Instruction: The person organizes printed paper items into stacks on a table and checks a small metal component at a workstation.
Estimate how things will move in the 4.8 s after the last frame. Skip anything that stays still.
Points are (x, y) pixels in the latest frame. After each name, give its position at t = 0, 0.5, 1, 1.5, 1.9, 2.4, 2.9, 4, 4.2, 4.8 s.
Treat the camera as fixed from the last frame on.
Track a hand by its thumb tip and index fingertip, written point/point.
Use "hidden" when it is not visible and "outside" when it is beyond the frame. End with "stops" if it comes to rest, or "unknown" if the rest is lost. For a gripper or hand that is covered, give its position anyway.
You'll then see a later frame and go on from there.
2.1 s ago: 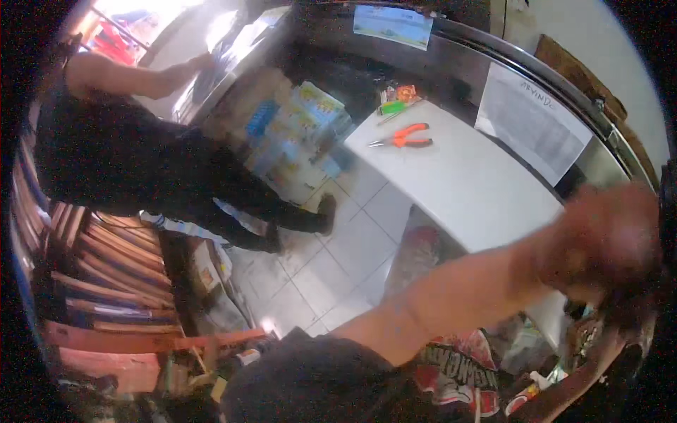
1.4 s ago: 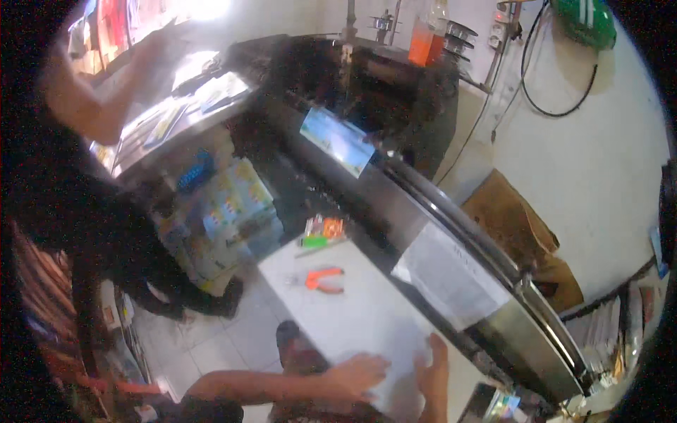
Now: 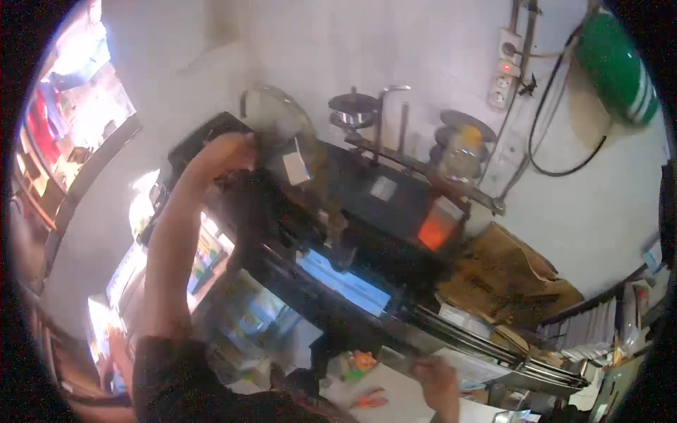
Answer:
black spool of metal wire: (353, 110) (353, 110) (358, 116) (362, 119) (364, 120) (367, 118) (363, 119) (367, 118) (370, 122) (373, 123)
left hand: (245, 147)/(251, 150) (325, 92)/(328, 117) (338, 91)/(346, 121) (351, 100)/(359, 106) (352, 116)/(357, 114) (355, 108)/(360, 110) (350, 107)/(353, 119) (351, 112)/(349, 116) (355, 112)/(353, 115) (370, 112)/(375, 118)
right hand: (418, 372)/(420, 366) (369, 117)/(355, 130) (377, 106)/(352, 114) (385, 104)/(391, 117) (388, 107)/(410, 124) (384, 107)/(370, 114) (402, 114)/(383, 119) (381, 134)/(382, 134) (388, 125)/(393, 126) (394, 123)/(406, 123)

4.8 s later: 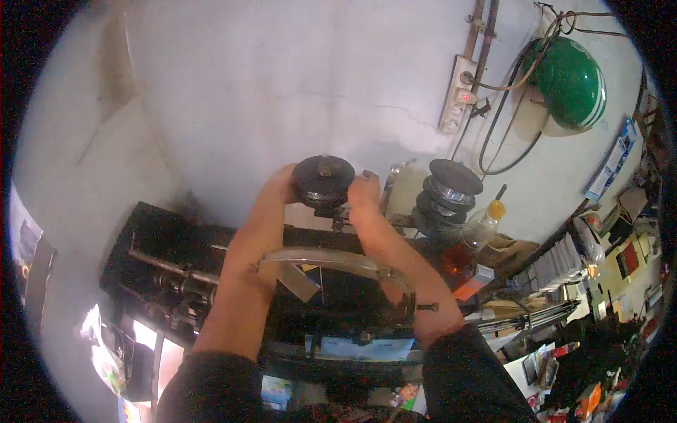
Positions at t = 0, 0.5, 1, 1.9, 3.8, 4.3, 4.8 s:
black spool of metal wire: (323, 180) (321, 181) (319, 180) (313, 179) (337, 195) (337, 195) hidden
left hand: (314, 167)/(320, 172) (299, 182)/(303, 176) (290, 163)/(292, 172) (301, 160)/(297, 153) unknown
right hand: (354, 178)/(362, 173) (358, 179)/(364, 171) (348, 174)/(352, 169) (327, 178)/(336, 153) (493, 377)/(483, 349) (513, 419)/(512, 407) outside

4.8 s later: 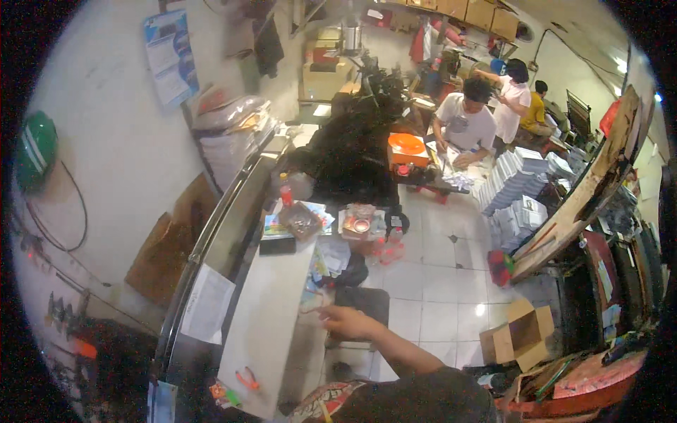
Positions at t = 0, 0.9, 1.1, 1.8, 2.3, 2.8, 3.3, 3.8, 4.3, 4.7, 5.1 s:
right hand: (322, 324)/(319, 313) (383, 343)/(387, 332) (389, 350)/(391, 351) (395, 365)/(405, 361) (398, 364)/(408, 360) (399, 371)/(407, 375) (395, 364)/(403, 369) (395, 362)/(402, 368) (394, 360)/(402, 367) (396, 359)/(404, 364) (397, 357)/(403, 360)

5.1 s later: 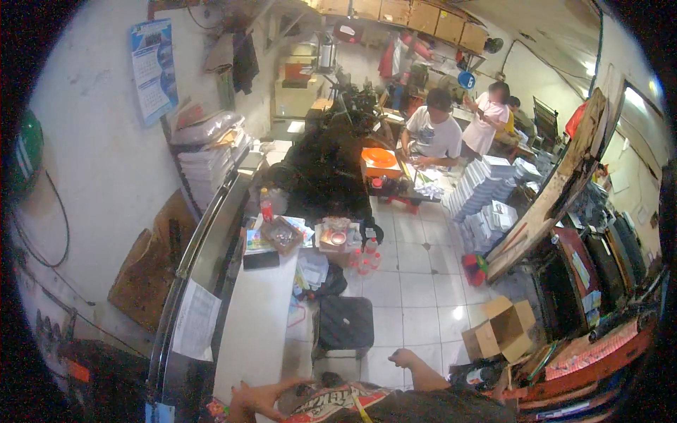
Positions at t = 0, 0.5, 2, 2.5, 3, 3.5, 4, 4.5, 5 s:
left hand: outside/(310, 382) (297, 416)/(310, 374) (304, 377)/(304, 366) (296, 385)/(296, 375) (299, 388)/(296, 374) (303, 382)/(296, 374) (226, 422)/(210, 409) unknown
right hand: (387, 360)/(393, 363) (388, 358)/(394, 358) (383, 357)/(389, 356) (368, 345)/(373, 345) (370, 340)/(374, 342) (340, 329)/(344, 330) (276, 361)/(279, 359) outside/(215, 421) outside

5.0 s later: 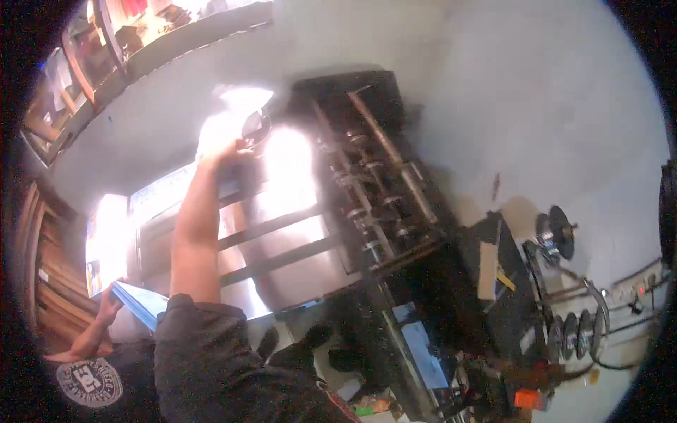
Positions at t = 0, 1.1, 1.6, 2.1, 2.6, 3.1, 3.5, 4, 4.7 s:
small dark metal component: hidden hidden hidden (248, 102) outside outside outside outside outside
left hand: (249, 147)/(245, 145) (239, 150)/(242, 137) (248, 130)/(251, 124) (225, 102)/(247, 93) outside outside outside outside outside
right hand: (369, 259)/(373, 257) (338, 218)/(345, 216) (356, 254)/(361, 250) (371, 355)/(373, 350) outside outside outside outside outside

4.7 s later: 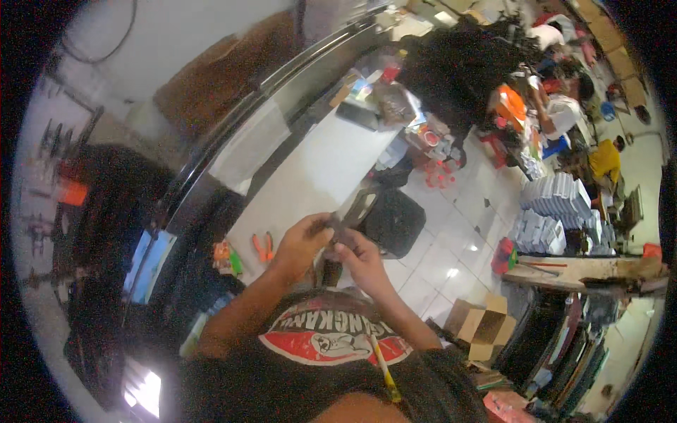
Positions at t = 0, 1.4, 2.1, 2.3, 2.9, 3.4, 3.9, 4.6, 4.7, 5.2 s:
small dark metal component: (340, 233) (327, 246) (307, 260) (308, 265) (311, 261) (304, 220) (300, 212) (320, 226) (326, 229) hidden
left hand: (330, 233)/(330, 219) (323, 246)/(322, 234) (310, 235)/(317, 248) (312, 239)/(318, 257) (312, 234)/(318, 247) (291, 189)/(313, 207) (285, 185)/(305, 197) (308, 194)/(330, 211) (314, 199)/(335, 218) (335, 261)/(336, 256)
right hand: (339, 246)/(339, 231) (325, 260)/(326, 248) (354, 257)/(354, 252) (373, 268)/(375, 268) (370, 277)/(378, 272) (375, 282)/(384, 277) (375, 275)/(384, 271) (358, 242)/(363, 247) (357, 240)/(360, 247) (333, 270)/(332, 274)

